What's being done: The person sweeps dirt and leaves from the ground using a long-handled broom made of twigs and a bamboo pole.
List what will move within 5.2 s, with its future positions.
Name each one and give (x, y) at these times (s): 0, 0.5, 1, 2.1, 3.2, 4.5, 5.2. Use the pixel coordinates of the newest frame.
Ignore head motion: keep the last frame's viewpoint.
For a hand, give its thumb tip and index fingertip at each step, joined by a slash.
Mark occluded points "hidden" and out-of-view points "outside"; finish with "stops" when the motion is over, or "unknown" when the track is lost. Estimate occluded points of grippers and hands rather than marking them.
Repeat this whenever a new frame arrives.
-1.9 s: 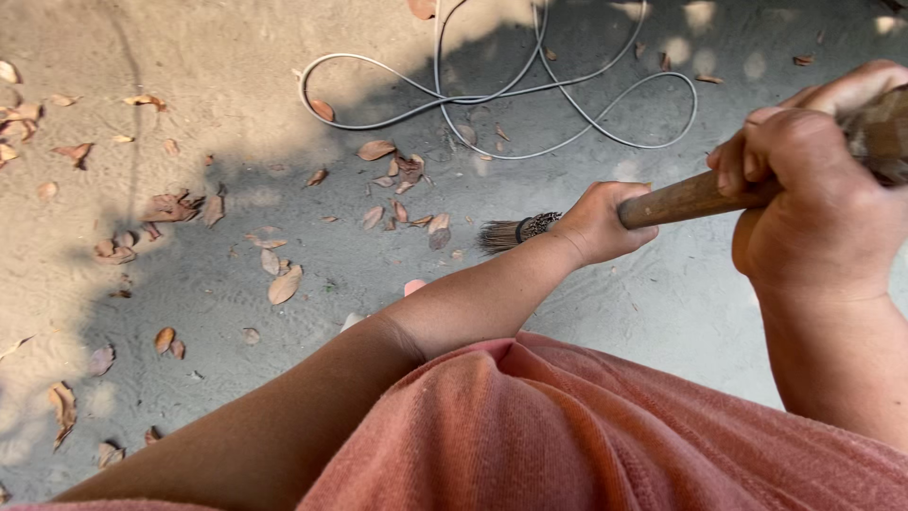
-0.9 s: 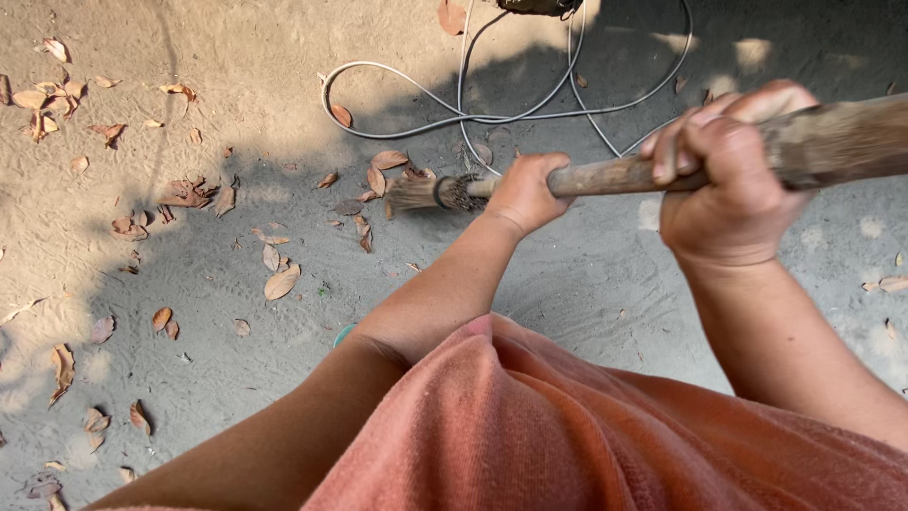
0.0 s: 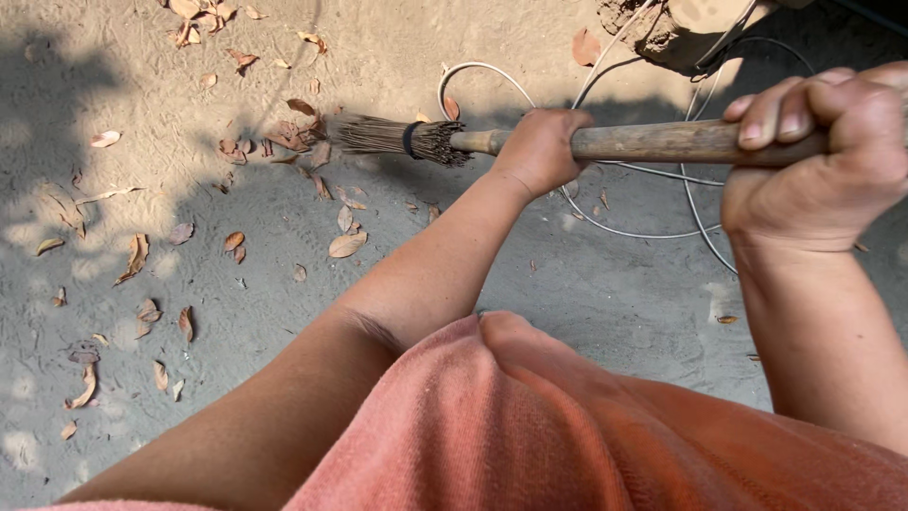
twig broom with bamboo pole: (603, 143) (488, 148) (412, 142) (328, 70) outside outside outside
left hand: (588, 159)/(592, 129) (508, 182)/(508, 169) (451, 183)/(457, 160) (375, 122)/(375, 112) outside (476, 42)/(484, 23) outside
right hand: (824, 98)/(821, 122) (505, 41)/(522, 67) outside outside outside outside outside

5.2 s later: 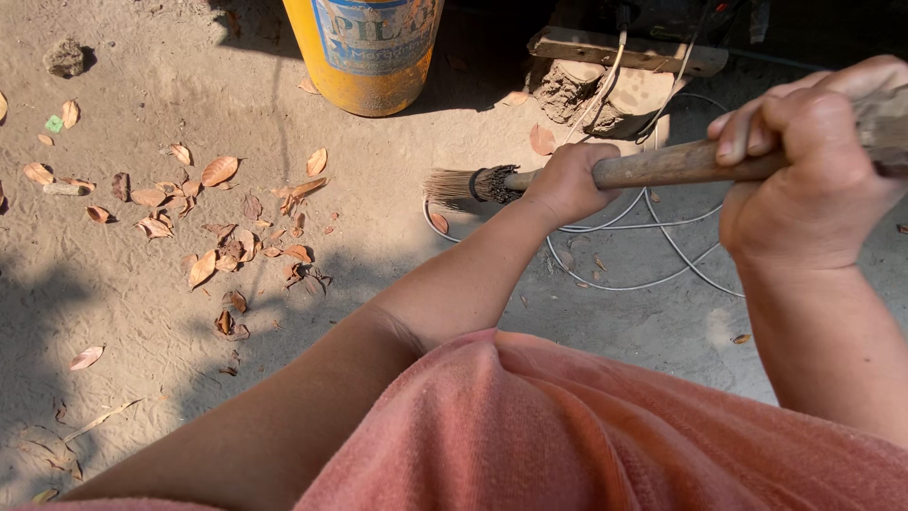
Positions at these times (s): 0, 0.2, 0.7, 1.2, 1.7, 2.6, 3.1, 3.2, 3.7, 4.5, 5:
twig broom with bamboo pole: (624, 170) (596, 201) (492, 138) (180, 127) (37, 142) outside outside outside (33, 43) (14, 150) outside
left hand: (619, 195)/(619, 177) (586, 223)/(587, 207) (507, 161)/(506, 143) (231, 149)/(228, 140) (157, 179)/(151, 165) (295, 16)/outside (115, 20)/outside (115, 7)/outside (148, 98)/(148, 81) (132, 171)/(127, 155) (52, 388)/(46, 379)
right hand: (780, 115)/(794, 141) (645, 144)/(671, 162) (606, 22)/(622, 31) (112, 6)/(138, 18) outside outside outside outside outside outside outside

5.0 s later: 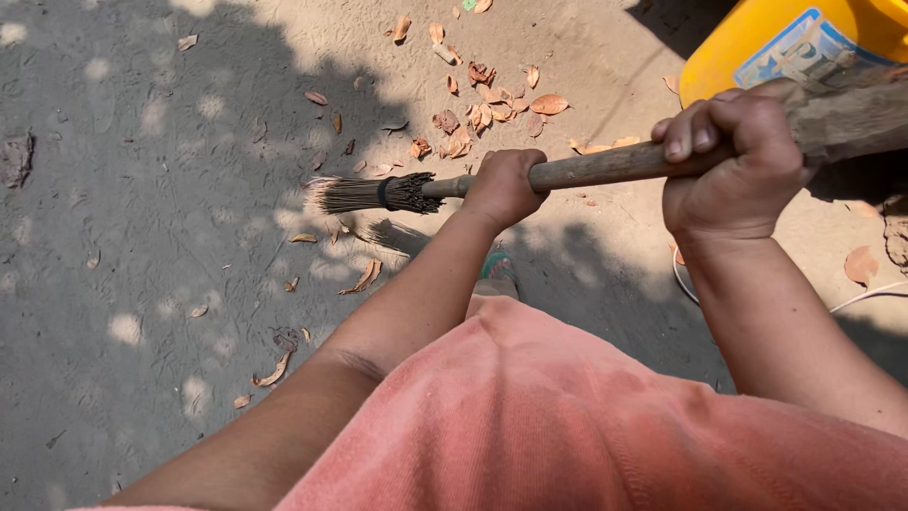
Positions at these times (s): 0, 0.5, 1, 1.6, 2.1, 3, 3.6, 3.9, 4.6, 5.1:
twig broom with bamboo pole: (570, 172) (761, 412) (370, 382) outside (281, 492) (160, 358) (323, 200) (361, 121) (466, 39) (491, 32)
left hand: (545, 181)/(545, 173) (731, 406)/(744, 387) (395, 370)/(405, 349) outside (330, 461)/(340, 440) (216, 348)/(222, 332) (352, 227)/(354, 218) (365, 153)/(371, 143) (476, 107)/(489, 95) (491, 92)/(505, 81)
right hand: (730, 101)/(736, 123) outside (354, 412)/(367, 440) outside outside (149, 379)/(161, 404) (303, 129)/(316, 137) (445, 26)/(452, 39) outside outside

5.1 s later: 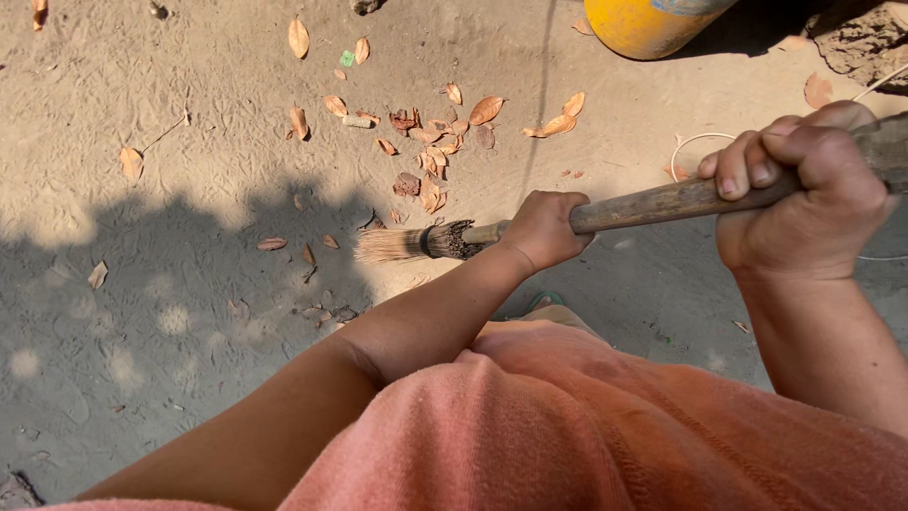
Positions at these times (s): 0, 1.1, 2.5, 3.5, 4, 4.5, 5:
twig broom with bamboo pole: (607, 213) outside outside outside (706, 17) (737, 17) outside
left hand: (591, 235)/(590, 213) (870, 149)/(874, 133) (736, 42)/(751, 29) (769, 54)/(788, 40) (672, 70)/(681, 60) (696, 73)/(699, 65) (621, 57)/(621, 36)
right hand: (790, 140)/(793, 162) outside outside outside outside outside outside

